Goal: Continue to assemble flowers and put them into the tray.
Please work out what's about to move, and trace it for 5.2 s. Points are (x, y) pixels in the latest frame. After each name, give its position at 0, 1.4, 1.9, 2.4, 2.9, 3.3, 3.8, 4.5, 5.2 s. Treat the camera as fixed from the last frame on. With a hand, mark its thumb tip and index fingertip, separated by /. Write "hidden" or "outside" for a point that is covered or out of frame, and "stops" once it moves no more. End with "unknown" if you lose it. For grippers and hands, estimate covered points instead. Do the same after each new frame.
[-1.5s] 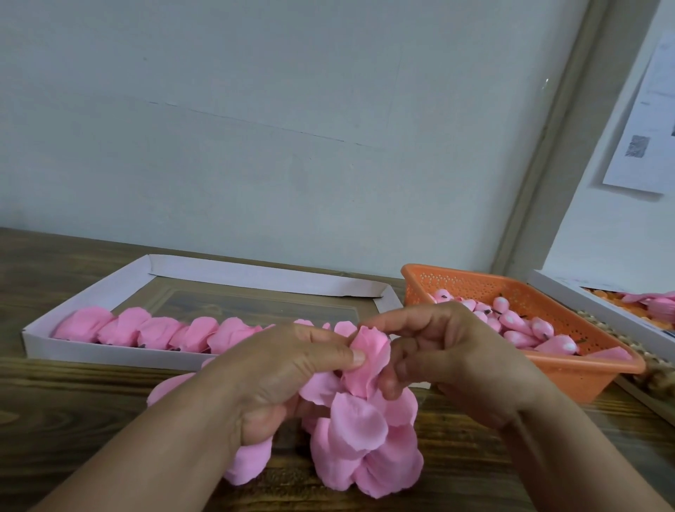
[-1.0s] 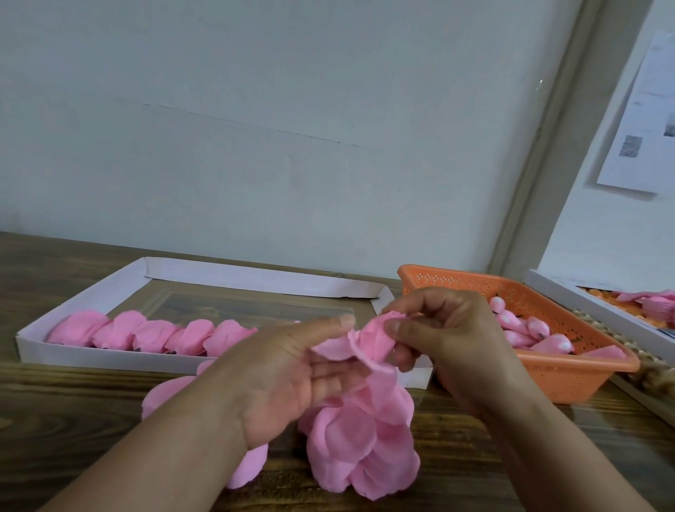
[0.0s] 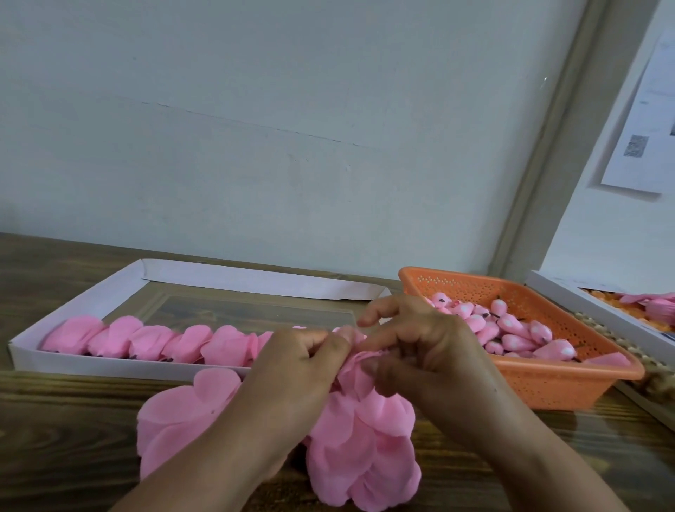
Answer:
pink fabric rose: (356, 364) (355, 353) (353, 362) (353, 363) (356, 365) (365, 369) (383, 342) (379, 341) (384, 347)
left hand: (352, 316)/(380, 358) (348, 326)/(362, 347) (354, 337)/(369, 345) (347, 333)/(347, 342) (339, 313)/(337, 331) (370, 314)/(364, 337) (343, 345)/(365, 343) (401, 357)/(411, 337) (391, 362)/(400, 347)
right hand: (362, 367)/(347, 364) (369, 359)/(353, 369) (372, 362)/(360, 372) (380, 361)/(372, 369) (379, 366)/(370, 377) (382, 355)/(367, 357) (408, 320)/(411, 319) (391, 328)/(392, 326) (391, 333)/(396, 340)

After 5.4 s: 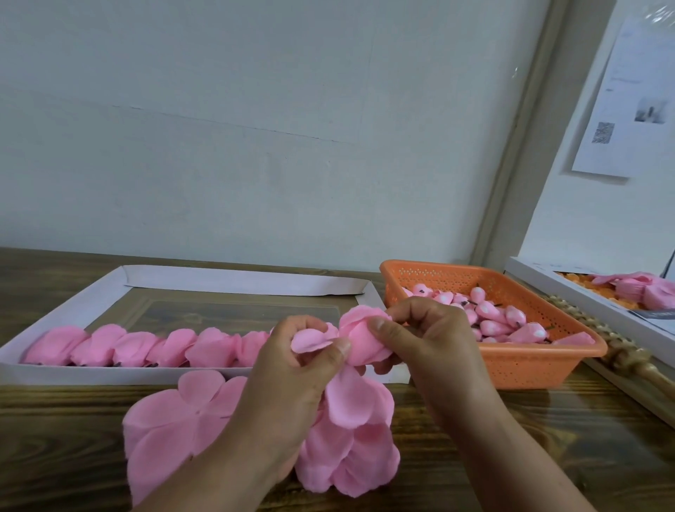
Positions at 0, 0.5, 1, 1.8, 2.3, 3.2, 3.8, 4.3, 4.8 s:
pink fabric rose: (359, 340) (359, 338) (355, 344) (358, 353) (363, 366) (337, 342) (359, 346) (345, 343) (353, 353)
left hand: (348, 342)/(339, 330) (334, 338)/(338, 300) (330, 336)/(351, 329) (341, 343)/(373, 341) (361, 361)/(384, 376) (343, 335)/(365, 338) (353, 325)/(379, 350) (345, 334)/(369, 339) (349, 349)/(378, 364)
right hand: (369, 322)/(377, 331) (369, 325)/(373, 333) (359, 330)/(364, 340) (354, 333)/(360, 344) (354, 345)/(362, 352) (330, 382)/(314, 338) (356, 358)/(372, 359) (361, 337)/(349, 325) (383, 340)/(373, 353)

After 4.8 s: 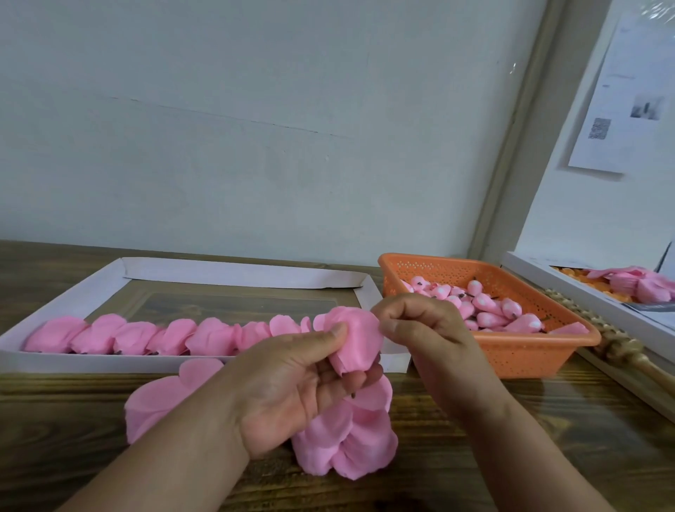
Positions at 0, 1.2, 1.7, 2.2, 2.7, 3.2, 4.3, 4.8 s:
pink fabric rose: (352, 339) (345, 335) (325, 319) (299, 329) (303, 329) (319, 331) (365, 323) (367, 342)
left hand: (349, 334)/(377, 349) (355, 331)/(372, 339) (341, 307)/(358, 320) (326, 301)/(368, 302) (335, 295)/(366, 296) (344, 307)/(360, 349) (183, 263)/(167, 253) (144, 313)/(129, 333)
right hand: (382, 325)/(373, 339) (361, 321)/(363, 299) (338, 331)/(340, 324) (312, 349)/(308, 329) (307, 357)/(309, 335) (338, 317)/(350, 290) (362, 294)/(368, 308) (359, 333)/(340, 318)

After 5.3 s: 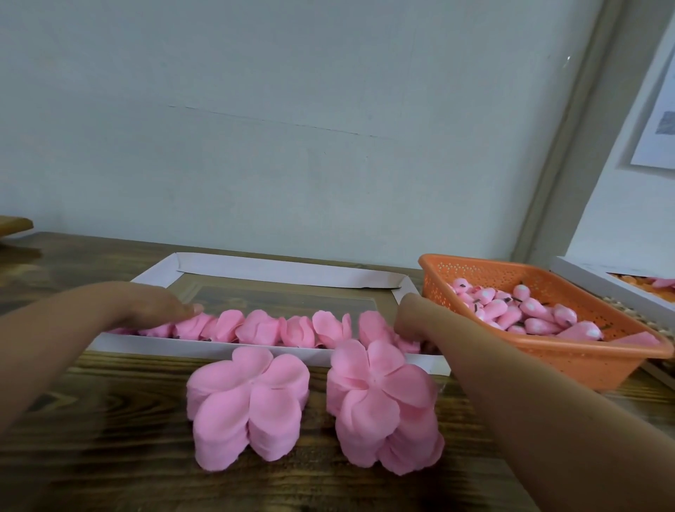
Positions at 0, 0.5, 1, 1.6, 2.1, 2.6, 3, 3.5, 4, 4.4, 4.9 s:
pink fabric rose: (407, 341) (391, 338) (399, 339) stops
pink five-petal fabric sheet: (379, 382) (379, 382) (379, 382) (384, 383) (379, 380) (386, 382) (379, 360) (382, 318) (384, 322) (369, 303) (362, 312)
pink flower bud: hidden hidden hidden hidden hidden hidden hidden (493, 244) (407, 296) (402, 272) (391, 281)
left hand: (199, 304)/(173, 321) (194, 301)/(175, 324) (203, 286)/(188, 280) (390, 373)/(397, 327) (342, 356)/(358, 361) (368, 354)/(368, 344) (370, 347)/(359, 354) (381, 314)/(367, 326) (386, 323)/(376, 328) (316, 256)/(392, 293) (366, 285)/(384, 299)
right hand: (413, 343)/(416, 348) (395, 333)/(401, 338) (402, 300)/(397, 309) (529, 334)/(540, 320) (519, 324)/(528, 306) (520, 331)/(526, 317) (529, 333)/(531, 317) (489, 252)/(494, 256) (410, 313)/(394, 297) (408, 282)/(394, 280) (387, 296)/(385, 292)

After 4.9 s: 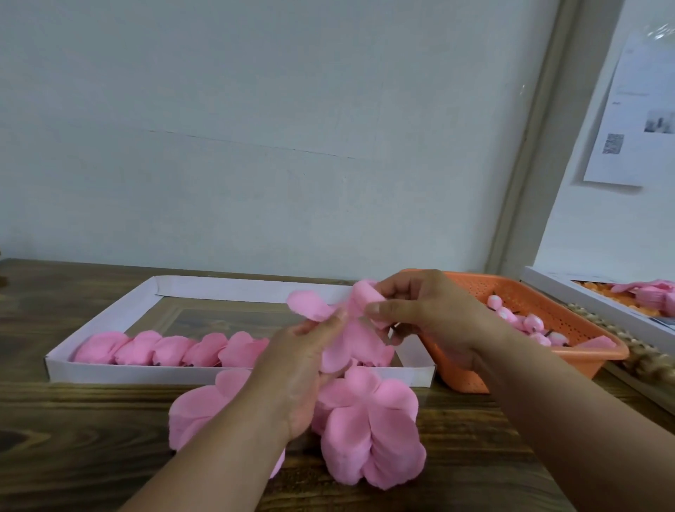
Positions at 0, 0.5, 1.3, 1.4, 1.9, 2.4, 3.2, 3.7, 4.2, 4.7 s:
pink five-petal fabric sheet: (343, 329) (335, 333) (345, 334) (344, 329) (346, 332) (355, 340) (361, 350) (358, 347) (353, 354) (355, 360)
pink flower bud: (369, 299) (395, 291) (372, 307) (371, 312) (366, 324) (371, 320) (383, 329) (373, 327) (364, 328) (359, 335)
left hand: (346, 304)/(363, 316) (329, 318)/(327, 328) (323, 306)/(337, 321) (325, 307)/(342, 324) (330, 308)/(355, 323) (367, 326)/(376, 342) (372, 335)/(389, 343) (367, 333)/(381, 337) (340, 317)/(346, 329) (341, 320)/(360, 331)
right hand: (365, 313)/(364, 310) (386, 299)/(384, 291) (363, 319)/(363, 311) (364, 323)/(364, 315) (355, 335)/(353, 320) (363, 338)/(369, 297) (374, 352)/(363, 330) (371, 341)/(355, 320) (359, 342)/(358, 325) (354, 343)/(348, 325)

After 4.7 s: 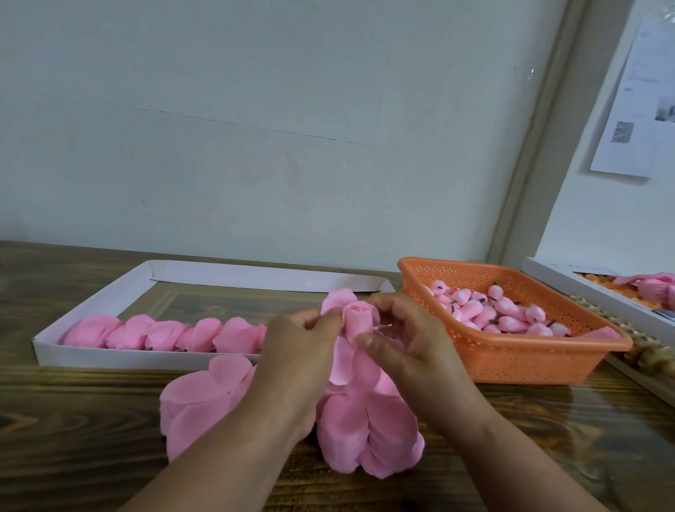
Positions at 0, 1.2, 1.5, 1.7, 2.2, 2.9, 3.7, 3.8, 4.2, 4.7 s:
pink five-petal fabric sheet: (353, 347) (361, 364) (363, 364) (365, 370) (376, 350) (373, 356) (366, 374) (365, 373) (374, 376) (370, 366)
pink flower bud: (359, 321) (370, 326) (372, 325) (375, 334) (394, 319) (381, 327) (374, 337) (376, 336) (381, 338) (387, 331)
left hand: (340, 306)/(359, 318) (359, 327)/(362, 327) (364, 330)/(367, 330) (384, 337)/(376, 338) (349, 334)/(360, 316) (346, 311)/(369, 334) (371, 328)/(384, 315) (370, 331)/(384, 317) (368, 335)/(388, 326) (352, 317)/(374, 338)
right hand: (353, 330)/(347, 311) (363, 341)/(360, 318) (358, 339)/(364, 328) (367, 324)/(377, 336) (406, 302)/(405, 319) (384, 312)/(394, 343) (377, 309)/(387, 337) (369, 324)/(382, 339) (391, 338)/(385, 316) (395, 324)/(390, 320)

